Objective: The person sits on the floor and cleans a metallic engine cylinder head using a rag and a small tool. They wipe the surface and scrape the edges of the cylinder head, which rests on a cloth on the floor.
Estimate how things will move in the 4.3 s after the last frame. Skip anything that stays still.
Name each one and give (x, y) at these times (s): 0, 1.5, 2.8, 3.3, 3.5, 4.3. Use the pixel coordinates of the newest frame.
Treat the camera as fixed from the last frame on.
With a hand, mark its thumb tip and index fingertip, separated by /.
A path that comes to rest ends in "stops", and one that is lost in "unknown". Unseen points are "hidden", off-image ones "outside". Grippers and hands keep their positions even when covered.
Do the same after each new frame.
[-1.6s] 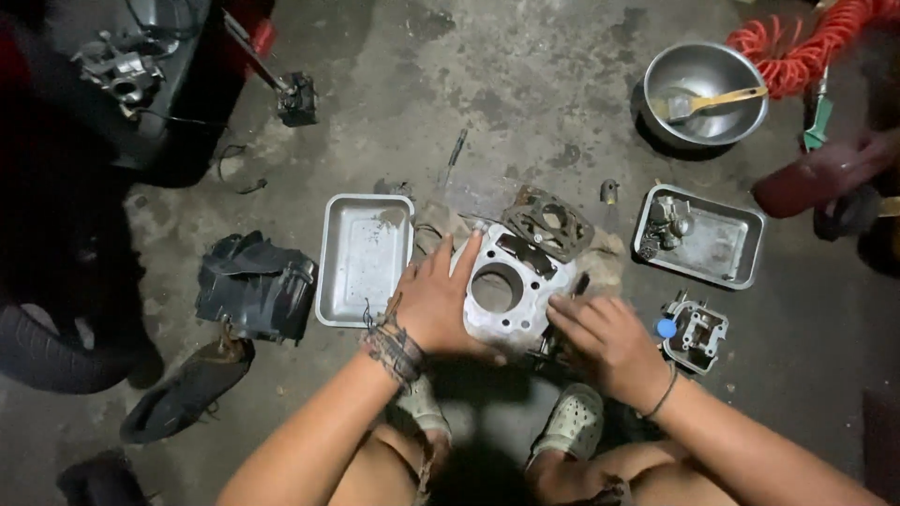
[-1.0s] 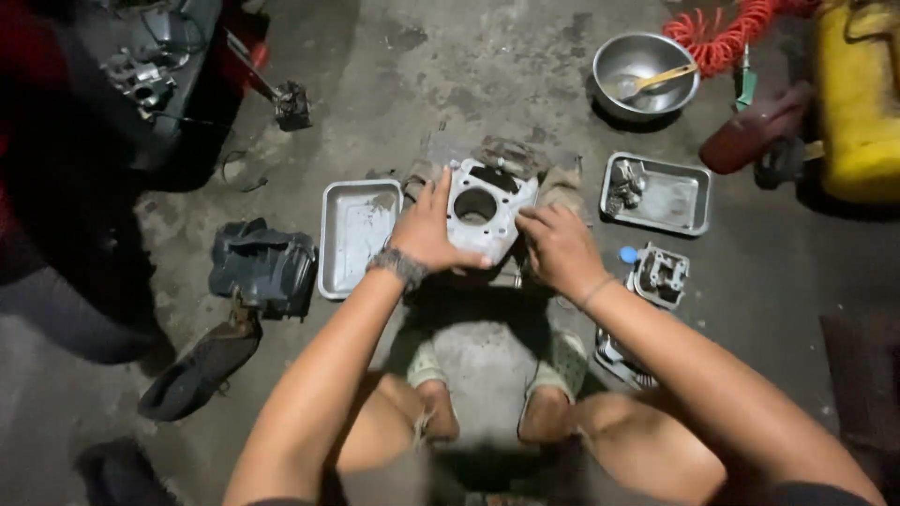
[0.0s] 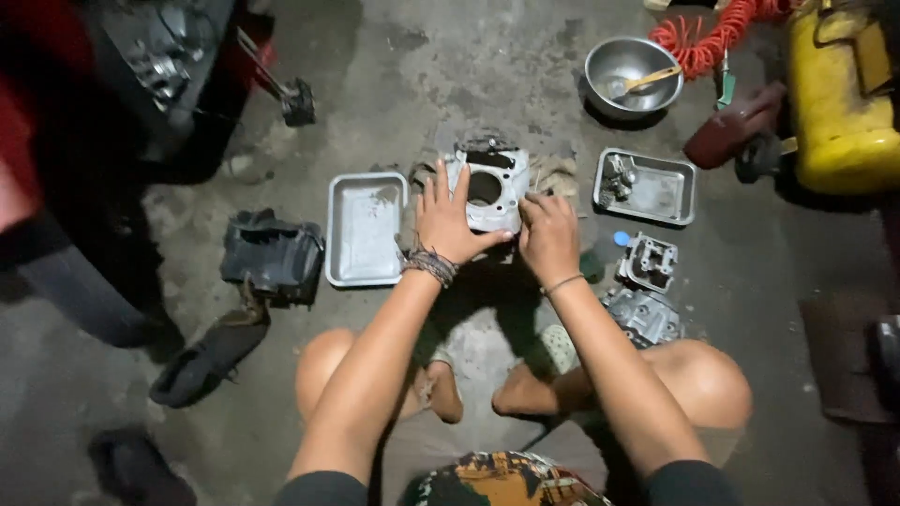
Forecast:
small yellowish scraper piece: hidden (517, 216) (513, 200) (516, 213) (507, 186) (514, 183)
left hand: (508, 238)/(464, 164) (501, 207)/(471, 154) (506, 206)/(473, 147) stops
right hand: (529, 221)/(520, 201) (522, 206)/(531, 198) (514, 193)/(523, 191) (519, 206)/(526, 206) (509, 177)/(518, 177) (521, 171)/(528, 172)

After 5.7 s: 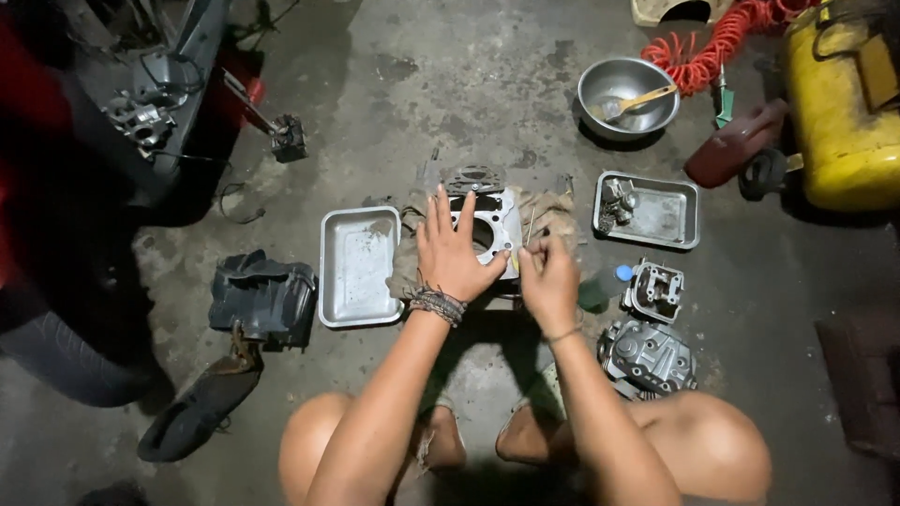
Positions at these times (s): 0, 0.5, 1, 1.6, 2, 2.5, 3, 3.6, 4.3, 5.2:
small yellowish scraper piece: (516, 261) (517, 265) (516, 251) (521, 273) (521, 267) (517, 242) (519, 250) (515, 249) (518, 277) hidden
right hand: (522, 253)/(530, 254) (521, 255)/(531, 254) (519, 244)/(528, 243) (528, 265)/(535, 264) (524, 261)/(532, 261) (521, 234)/(529, 235) (523, 243)/(533, 244) (520, 241)/(530, 241) (526, 260)/(536, 261) (521, 258)/(533, 258)

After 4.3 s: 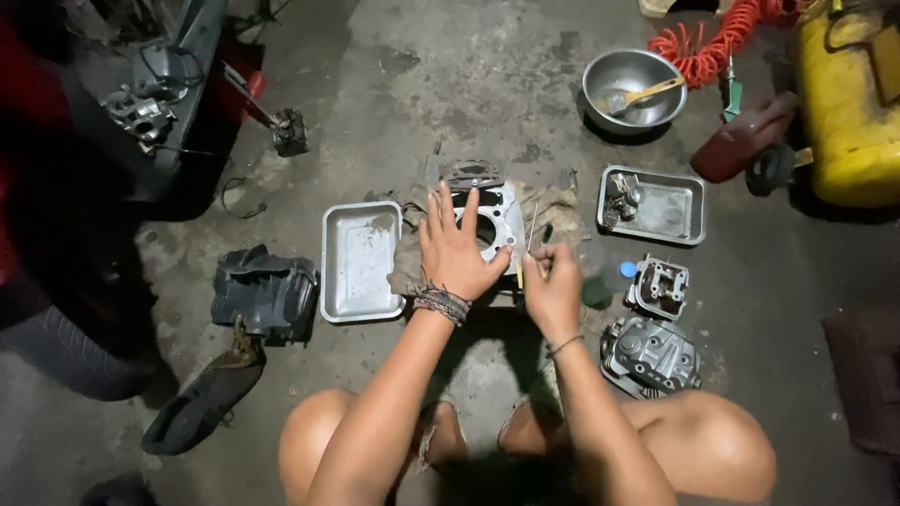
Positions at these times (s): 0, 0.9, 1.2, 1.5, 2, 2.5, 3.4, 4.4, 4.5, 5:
small yellowish scraper piece: (520, 275) hidden hidden hidden hidden hidden hidden hidden hidden (551, 265)
right hand: (529, 258)/(538, 259) (524, 257)/(535, 256) (523, 247)/(534, 246) (523, 242)/(534, 242) (522, 249)/(535, 251) (524, 237)/(535, 236) (523, 263)/(532, 263) (521, 239)/(532, 238) (519, 256)/(531, 258) (548, 266)/(552, 263)

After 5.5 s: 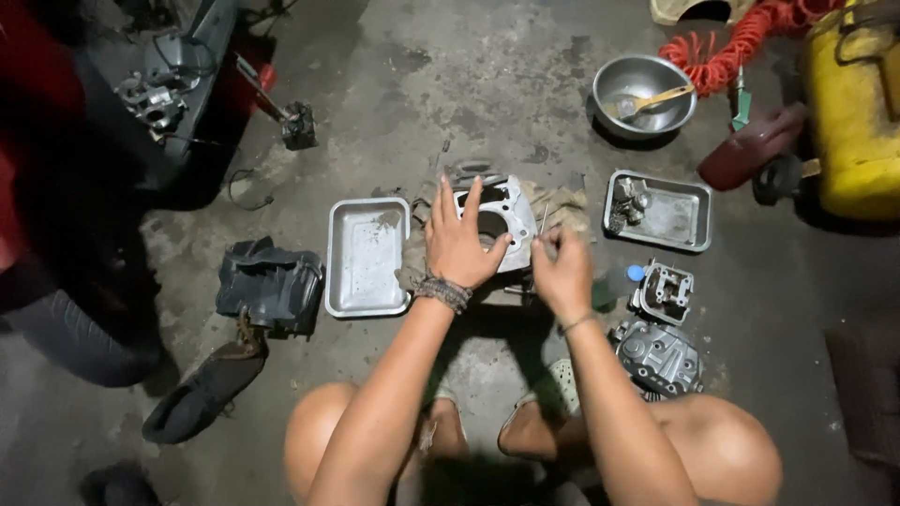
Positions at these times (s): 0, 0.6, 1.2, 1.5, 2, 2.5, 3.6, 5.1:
small yellowish scraper piece: (537, 240) hidden hidden hidden hidden hidden hidden (537, 209)
right hand: (535, 244)/(542, 243) (536, 249)/(542, 247) (536, 231)/(539, 230) (531, 219)/(536, 218) (533, 229)/(545, 225) (526, 220)/(538, 214) (523, 200)/(534, 199) (536, 212)/(546, 209)

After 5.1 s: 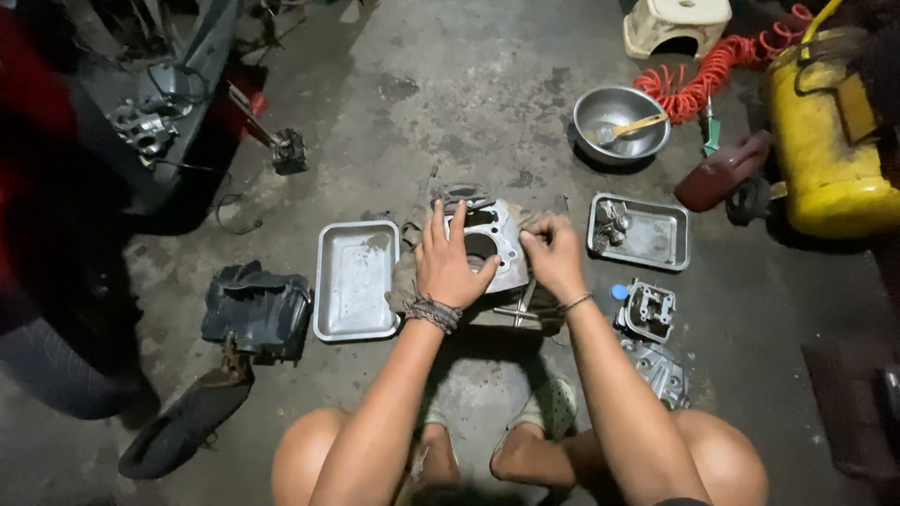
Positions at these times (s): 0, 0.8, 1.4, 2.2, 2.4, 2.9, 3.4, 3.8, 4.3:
small yellowish scraper piece: (523, 233) (529, 240) (538, 258) (526, 244) hidden hidden hidden hidden hidden
right hand: (523, 236)/(532, 234) (532, 238)/(540, 236) (545, 238)/(553, 238) (527, 244)/(538, 244) (531, 264)/(540, 265) (524, 256)/(537, 255) (523, 245)/(533, 244) (523, 246)/(533, 245) (525, 257)/(535, 257)

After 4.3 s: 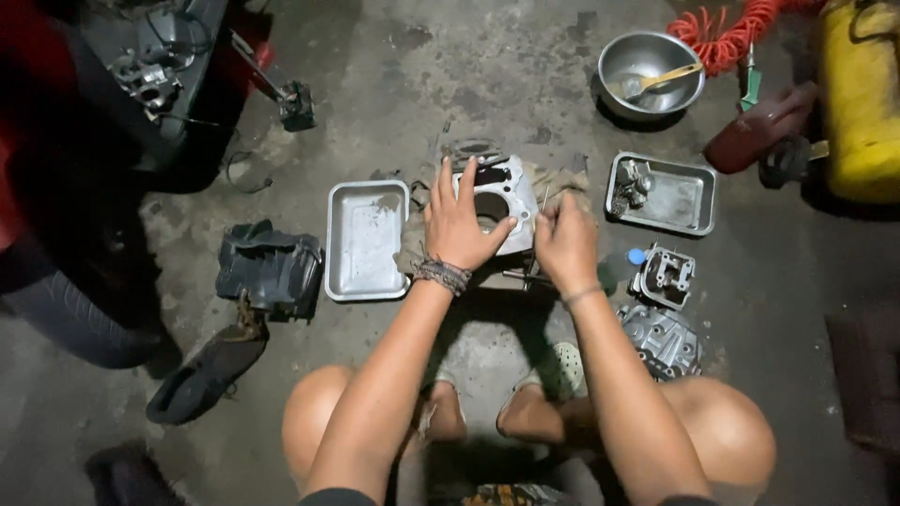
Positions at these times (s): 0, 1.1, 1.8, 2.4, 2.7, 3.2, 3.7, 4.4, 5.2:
right hand: (538, 218)/(549, 217) (536, 209)/(547, 209) (539, 230)/(550, 229) (536, 210)/(546, 208) (533, 217)/(544, 216) (538, 216)/(549, 215) (540, 242)/(550, 241) (577, 211)/(589, 208) (526, 181)/(537, 178)

